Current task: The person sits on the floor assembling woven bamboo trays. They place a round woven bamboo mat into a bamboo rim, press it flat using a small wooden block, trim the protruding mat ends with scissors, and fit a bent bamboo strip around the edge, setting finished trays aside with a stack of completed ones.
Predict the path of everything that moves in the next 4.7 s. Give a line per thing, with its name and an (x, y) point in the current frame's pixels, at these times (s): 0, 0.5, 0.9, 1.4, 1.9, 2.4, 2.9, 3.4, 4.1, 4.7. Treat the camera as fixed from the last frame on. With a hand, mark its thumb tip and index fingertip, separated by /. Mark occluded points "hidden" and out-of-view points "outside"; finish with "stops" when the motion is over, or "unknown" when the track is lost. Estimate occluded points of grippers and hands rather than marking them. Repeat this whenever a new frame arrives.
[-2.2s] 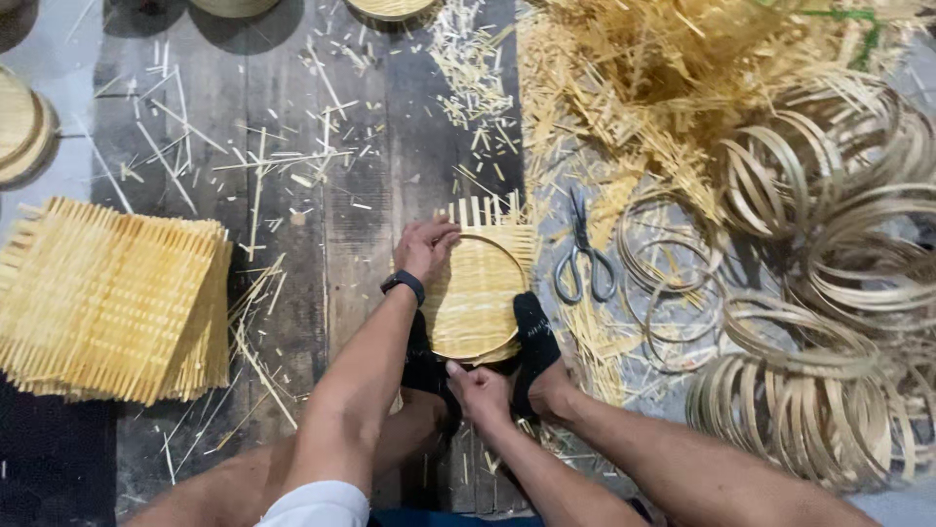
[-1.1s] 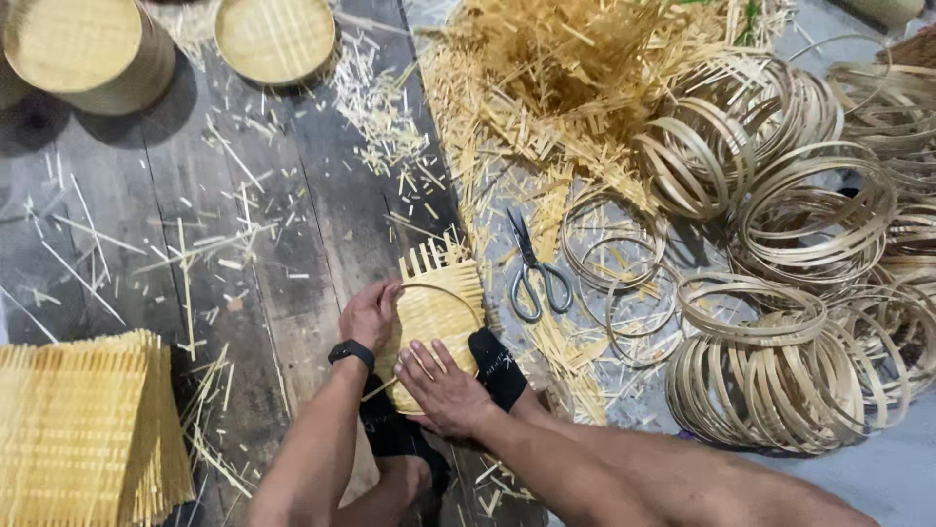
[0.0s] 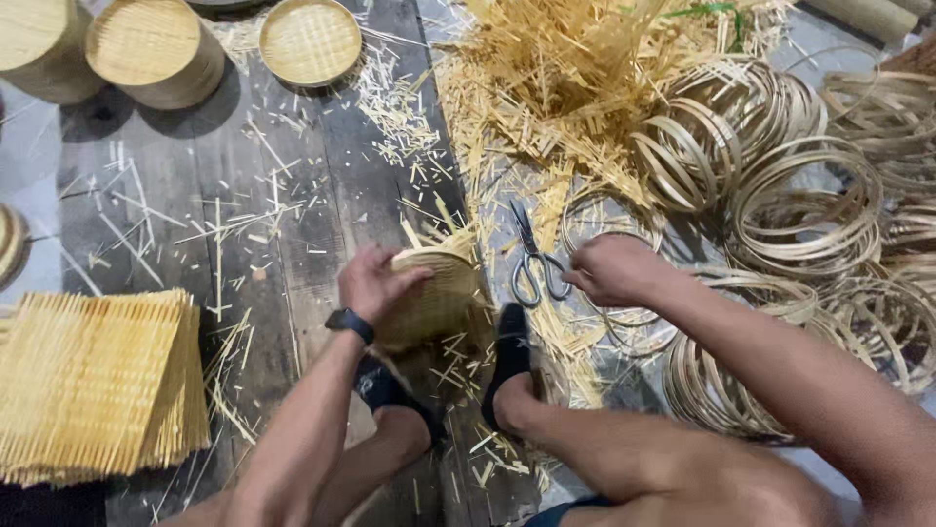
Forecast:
woven bamboo mat: (427, 297) (449, 309) (437, 288) (435, 287) (435, 290) (447, 286) (446, 292) stops
bamboo rim hoop: (427, 297) (448, 307) (435, 286) (434, 285) (434, 289) (447, 285) (446, 289) (450, 291) stops
round wooden mold with block handle: hidden (448, 304) (434, 281) (434, 280) (435, 285) (448, 281) (449, 286) (454, 292) stops
large metal scissors: (532, 259) (540, 248) (549, 275) (532, 297) (515, 333) (509, 280) (521, 273) (501, 269) (509, 268) (511, 276)
left hand: (424, 280)/(404, 268) (458, 337)/(431, 293) (460, 304)/(455, 279) (469, 290)/(423, 251) (458, 310)/(453, 257) (480, 276)/(434, 254) (481, 291)/(445, 254) (479, 315)/(467, 264) (474, 318)/(473, 287) (478, 326)/(474, 276)
right hand: (568, 280)/(583, 279) (539, 287)/(558, 265) (539, 299)/(551, 292) (527, 303)/(539, 283) (489, 317)/(502, 338) (531, 291)/(543, 273) (527, 276)/(540, 265) (525, 274)/(544, 259) (525, 274)/(536, 254) (530, 277)/(533, 268)

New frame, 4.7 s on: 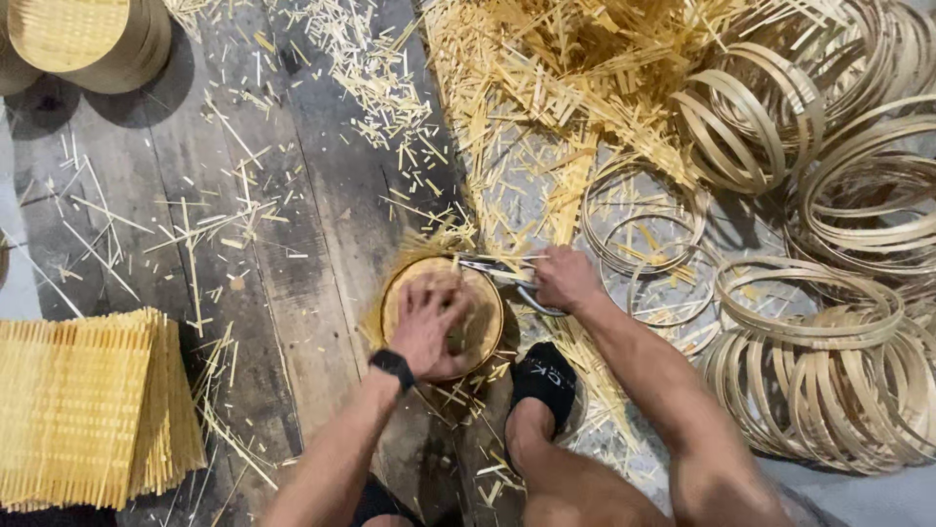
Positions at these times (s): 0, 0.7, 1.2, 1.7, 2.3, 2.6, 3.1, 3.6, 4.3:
left hand: (470, 350)/(465, 292) (450, 346)/(462, 282) (457, 345)/(443, 277) (467, 328)/(443, 290) (463, 353)/(463, 302) (479, 333)/(420, 275) (469, 353)/(443, 277) (449, 366)/(468, 299) (466, 346)/(477, 322)

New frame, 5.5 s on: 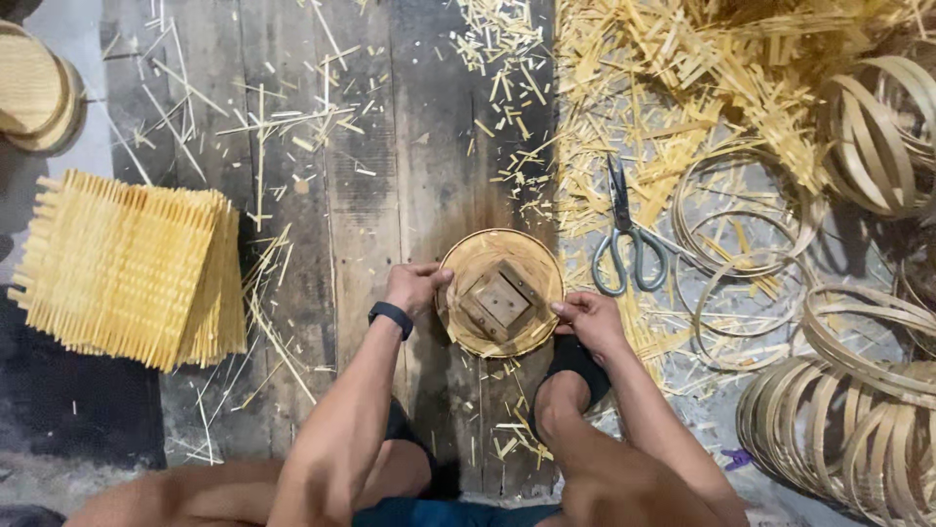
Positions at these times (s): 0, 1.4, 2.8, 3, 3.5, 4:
woven bamboo mat: (500, 293) (519, 251) hidden hidden hidden hidden
bamboo rim hoop: (500, 293) (519, 251) hidden hidden hidden hidden
round wooden mold with block handle: (500, 296) (546, 281) (497, 244) (486, 242) (486, 237) hidden
woven bamboo mat: (117, 268) (117, 268) (117, 268) (117, 268) outside (486, 248)
left hand: (448, 274)/(442, 268) (491, 287)/(484, 257) (434, 223)/(434, 215) (271, 234)/(257, 225) (33, 242)/(23, 228) (462, 322)/(441, 282)
right hand: (555, 305)/(557, 304) (525, 306)/(567, 248) (554, 264)/(538, 258) (546, 282)/(542, 276) (564, 286)/(557, 285) (546, 259)/(552, 245)

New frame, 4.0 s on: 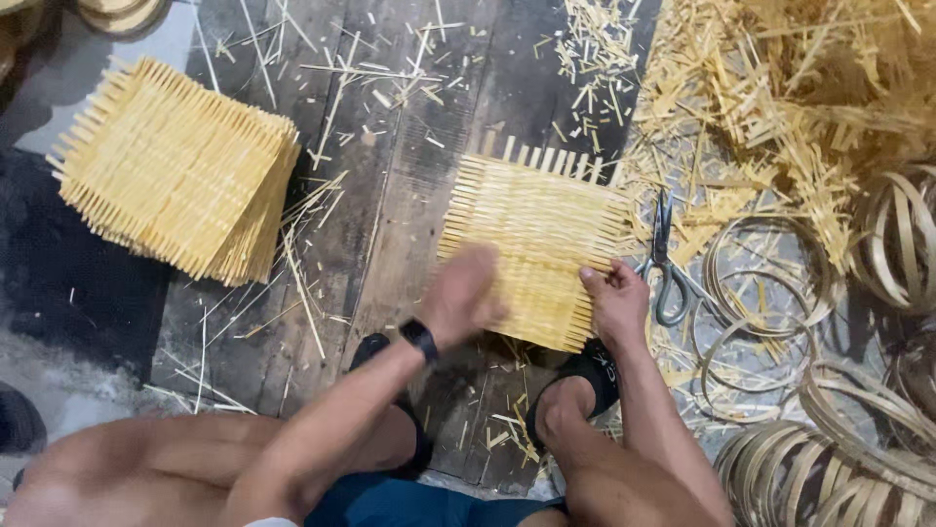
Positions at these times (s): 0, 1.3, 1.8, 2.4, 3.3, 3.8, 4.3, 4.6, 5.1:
bamboo rim hoop: hidden (646, 358) (530, 404) (556, 492) (542, 345) (519, 265) (517, 266) (516, 263) (520, 258)
left hand: (498, 308)/(490, 265) (578, 255)/(600, 244) (473, 265)/(448, 307) (516, 279)/(499, 357) (475, 220)/(463, 254) (456, 243)/(450, 234) (453, 240)/(448, 235) (455, 238)/(451, 235) (462, 229)/(455, 221)
right hand: (583, 272)/(590, 261) (795, 430)/(754, 401) (679, 362)/(633, 339) (519, 374)/(542, 390) (676, 294)/(643, 317) (589, 268)/(596, 262) (587, 273)/(594, 267) (585, 269)/(593, 269) (583, 261)/(596, 256)

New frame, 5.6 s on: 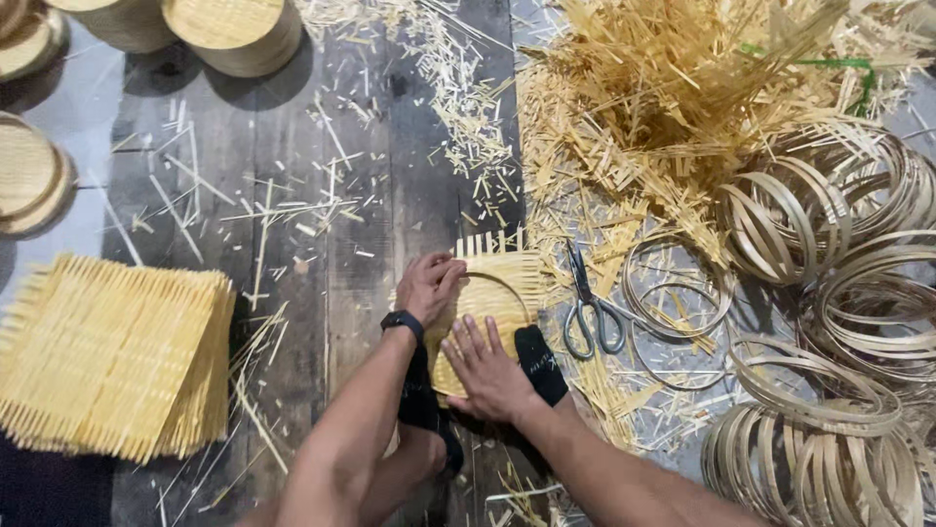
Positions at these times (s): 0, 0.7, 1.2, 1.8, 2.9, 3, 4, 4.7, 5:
round wooden mold with block handle: hidden hidden hidden hidden hidden hidden (471, 351) (493, 335) (501, 339)
large metal scissors: (586, 306) (586, 306) (586, 306) (586, 306) (586, 306) (586, 306) (602, 308) (581, 355) (580, 343)
woven bamboo mat: (480, 315) (482, 317) (468, 338) (449, 343) (467, 334) (472, 326) (471, 355) (491, 341) (498, 341)
bamboo rim hoop: (475, 329) (472, 339) (467, 350) (454, 344) (469, 330) (473, 326) (471, 353) (492, 338) (500, 340)
left hand: (461, 268)/(460, 263) (458, 275)/(457, 271) (450, 280)/(452, 274) (448, 264)/(437, 274) (444, 256)/(441, 270) (457, 259)/(447, 269) (476, 383)/(421, 319) (524, 348)/(467, 304) (526, 351)/(477, 306)
right hand: (442, 399)/(443, 335) (438, 395)/(438, 361) (460, 319)/(462, 294) (486, 276)/(490, 286) (443, 250)/(452, 251) (473, 248)/(484, 250) (592, 341)/(607, 327) (578, 374)/(599, 355) (584, 357)/(600, 347)

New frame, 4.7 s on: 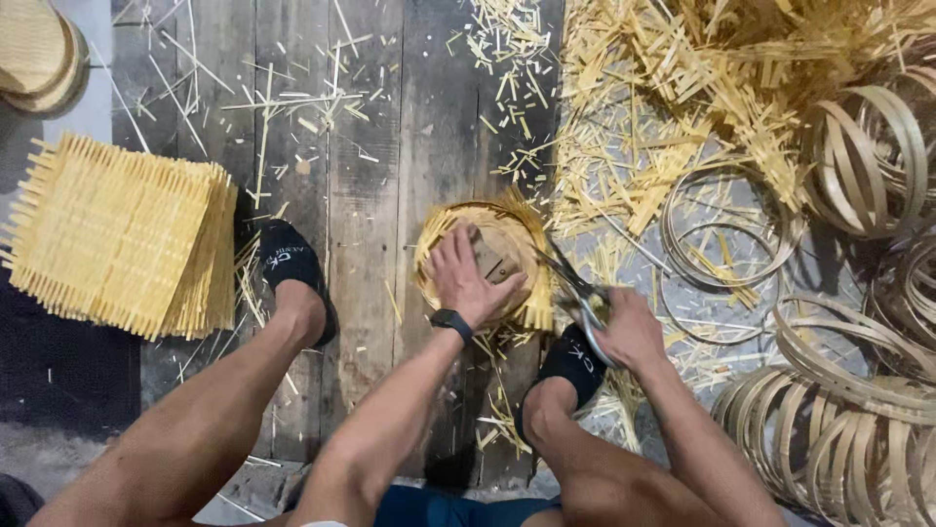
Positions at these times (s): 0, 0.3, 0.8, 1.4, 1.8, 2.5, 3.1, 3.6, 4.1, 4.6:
large metal scissors: (581, 293) (584, 279) (578, 266) (573, 252) (573, 250) (566, 247) (557, 241) (564, 243) stops
left hand: (518, 278)/(460, 223) (521, 281)/(469, 226) (511, 292)/(476, 223) (496, 303)/(498, 230) (517, 292)/(456, 225) (484, 317)/(502, 243) (516, 302)/(473, 234) (491, 318)/(494, 234) (507, 302)/(483, 229) (478, 285)/(510, 244)
right hand: (576, 313)/(605, 296) (588, 296)/(609, 287) (580, 284)/(610, 266) (584, 267)/(604, 255) (586, 264)/(604, 250) (585, 256)/(598, 245) (598, 252)/(607, 245) (591, 254)/(607, 243) (593, 255)/(602, 249) (579, 262)/(597, 241)

